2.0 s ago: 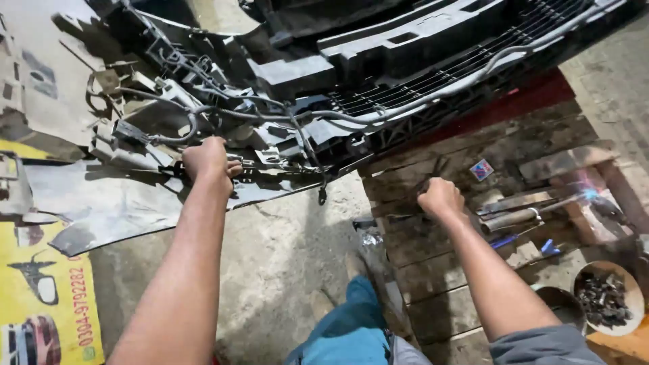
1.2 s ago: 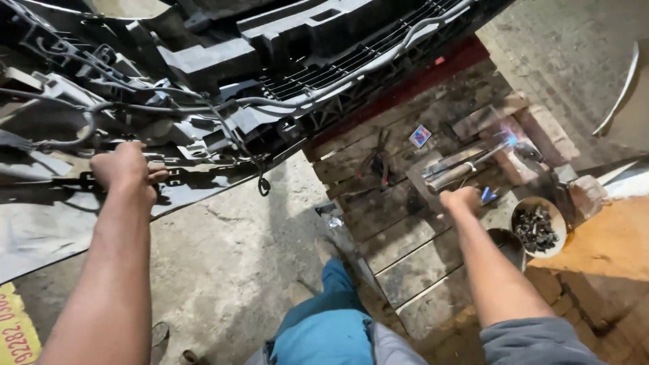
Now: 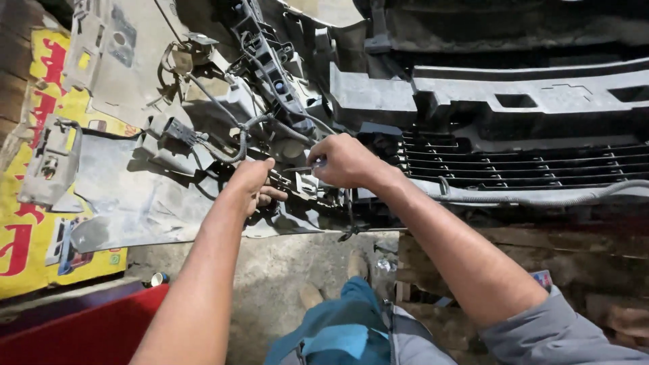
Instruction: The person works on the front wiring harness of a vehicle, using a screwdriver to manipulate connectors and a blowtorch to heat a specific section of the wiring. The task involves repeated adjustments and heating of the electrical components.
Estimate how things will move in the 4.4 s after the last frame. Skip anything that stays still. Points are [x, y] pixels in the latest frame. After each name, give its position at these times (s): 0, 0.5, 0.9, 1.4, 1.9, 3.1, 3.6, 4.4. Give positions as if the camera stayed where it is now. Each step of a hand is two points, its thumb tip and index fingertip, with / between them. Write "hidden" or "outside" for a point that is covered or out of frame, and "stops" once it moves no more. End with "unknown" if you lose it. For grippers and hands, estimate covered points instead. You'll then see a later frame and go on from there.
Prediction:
blue-handled screwdriver: [312, 165] [305, 166] [300, 165] [299, 168] [297, 170] [303, 174] [301, 173] [298, 184]
left hand: [267, 161]/[267, 171] [268, 158]/[272, 170] [275, 170]/[273, 177] [273, 166]/[273, 177] [267, 163]/[275, 176] [270, 165]/[276, 180] [289, 194]/[285, 187] [283, 195]/[282, 190]
right hand: [311, 171]/[302, 165] [308, 171]/[299, 168] [317, 169]/[308, 167] [309, 177]/[312, 175] [311, 182]/[309, 182] [308, 183]/[310, 184] [306, 181]/[303, 179] [312, 198]/[301, 182]

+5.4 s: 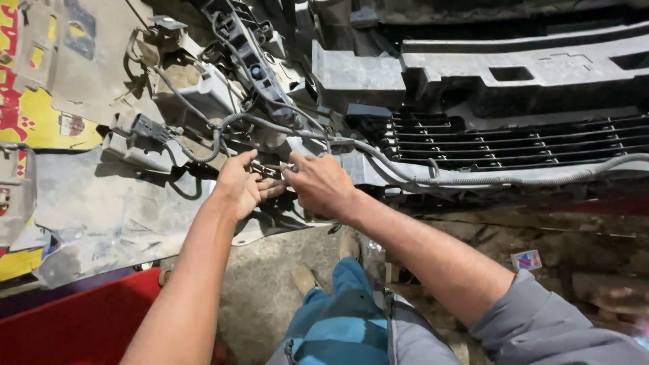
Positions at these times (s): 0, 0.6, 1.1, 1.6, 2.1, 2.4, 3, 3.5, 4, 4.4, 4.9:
left hand: [255, 151]/[263, 163] [263, 157]/[271, 166] [264, 156]/[268, 170] [253, 154]/[266, 164] [253, 152]/[266, 165] [252, 152]/[266, 165] [259, 148]/[267, 172] [252, 146]/[263, 168] [248, 145]/[265, 168] [247, 141]/[263, 172] [254, 148]/[262, 170]
right hand: [301, 185]/[285, 172] [294, 180]/[293, 174] [295, 176]/[295, 176] [294, 180]/[293, 180] [296, 183]/[293, 180] [295, 183]/[289, 173] [287, 189]/[284, 178] [299, 187]/[282, 166] [295, 186]/[284, 168] [292, 187]/[285, 177] [290, 182]/[286, 181]

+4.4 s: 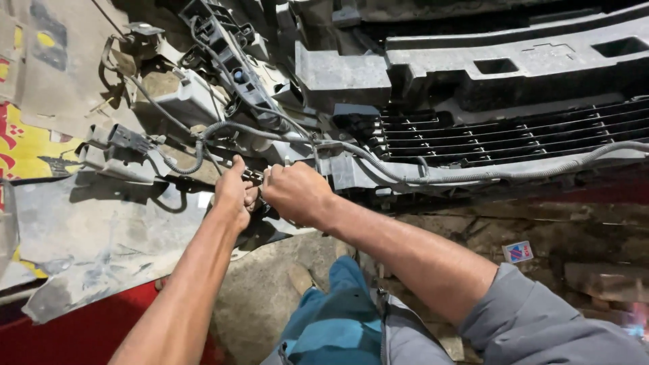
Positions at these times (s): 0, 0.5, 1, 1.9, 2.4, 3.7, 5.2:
left hand: [233, 148]/[251, 178] [241, 155]/[250, 177] [241, 160]/[252, 177] [244, 163]/[249, 169] [243, 161]/[248, 170] [245, 159]/[252, 169] [237, 154]/[251, 168]
right hand: [280, 193]/[273, 184] [278, 188]/[274, 188] [285, 190]/[274, 174] [284, 181]/[277, 176] [283, 191]/[269, 179] [277, 181]/[274, 179] [274, 176]/[280, 171]

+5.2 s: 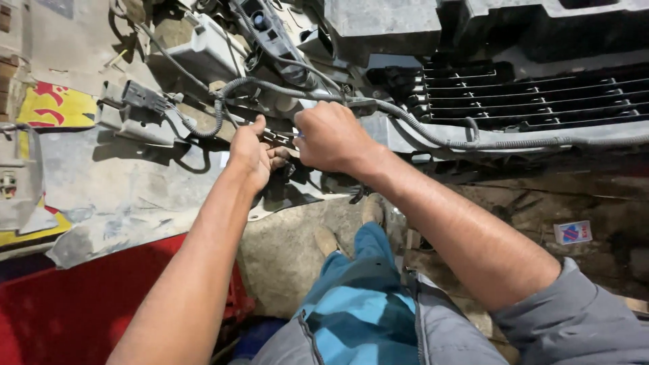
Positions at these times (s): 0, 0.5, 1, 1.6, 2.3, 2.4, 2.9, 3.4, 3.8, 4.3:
blue-handled screwdriver: [296, 135] [271, 131] [273, 143] [300, 137] [295, 138] [296, 139] [296, 141] [283, 140] [289, 141] [296, 142]
left hand: [260, 116]/[275, 131] [261, 117]/[273, 135] [263, 103]/[268, 117] [258, 117]/[271, 136] [260, 116]/[271, 136] stops
right hand: [299, 142]/[306, 136] [280, 149]/[291, 132] [292, 156]/[285, 144] [308, 148]/[315, 151] [306, 148]/[311, 152] [305, 150]/[309, 152] [303, 154]/[308, 155] [288, 142]/[295, 137] [270, 155]/[264, 141] [306, 154]/[310, 154]

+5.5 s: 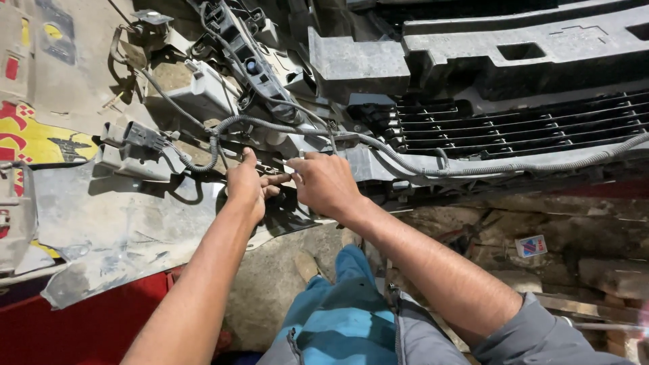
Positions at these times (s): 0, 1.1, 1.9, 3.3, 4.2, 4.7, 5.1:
blue-handled screwdriver: [289, 170] [302, 157] [310, 159] [294, 160] [277, 164] [282, 159] [271, 166]
left hand: [247, 149]/[252, 162] [250, 150]/[259, 164] [250, 153]/[261, 169] [255, 150]/[265, 164] [257, 155]/[264, 171] [261, 154]/[264, 172] [270, 146]/[273, 162]
right hand: [295, 178]/[289, 166] [305, 165]/[295, 155] [314, 166]/[309, 160] [316, 167]/[309, 167] [294, 173]/[291, 169] [294, 166]/[293, 164] [285, 181]/[287, 179]

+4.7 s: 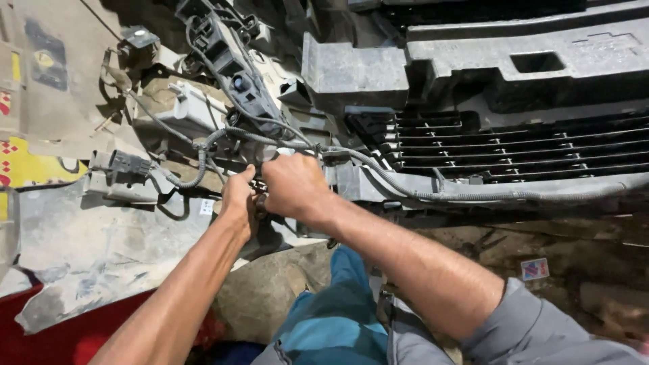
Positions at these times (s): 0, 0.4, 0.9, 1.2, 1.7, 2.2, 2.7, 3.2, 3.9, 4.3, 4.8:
blue-handled screwdriver: [264, 180] [254, 185] [253, 186] [253, 195] [270, 185] [286, 179] [279, 181] [280, 180] [278, 182] [270, 179] [233, 142]
left hand: [250, 168]/[254, 185] [255, 164]/[259, 178] [253, 167]/[252, 179] [259, 166]/[257, 175] [237, 166]/[253, 183] [236, 168]/[253, 186] [240, 168]/[253, 185] [240, 169]/[253, 186] [242, 168]/[255, 184] [240, 168]/[253, 186] [235, 168]/[248, 189]
right hand: [275, 189]/[276, 185] [268, 200]/[270, 199] [267, 200]/[273, 200] [266, 202]/[263, 201] [284, 197]/[281, 193] [292, 186]/[287, 181] [286, 185]/[284, 183] [276, 178]/[281, 181] [284, 188]/[288, 188] [280, 181]/[282, 182] [260, 155]/[257, 153]

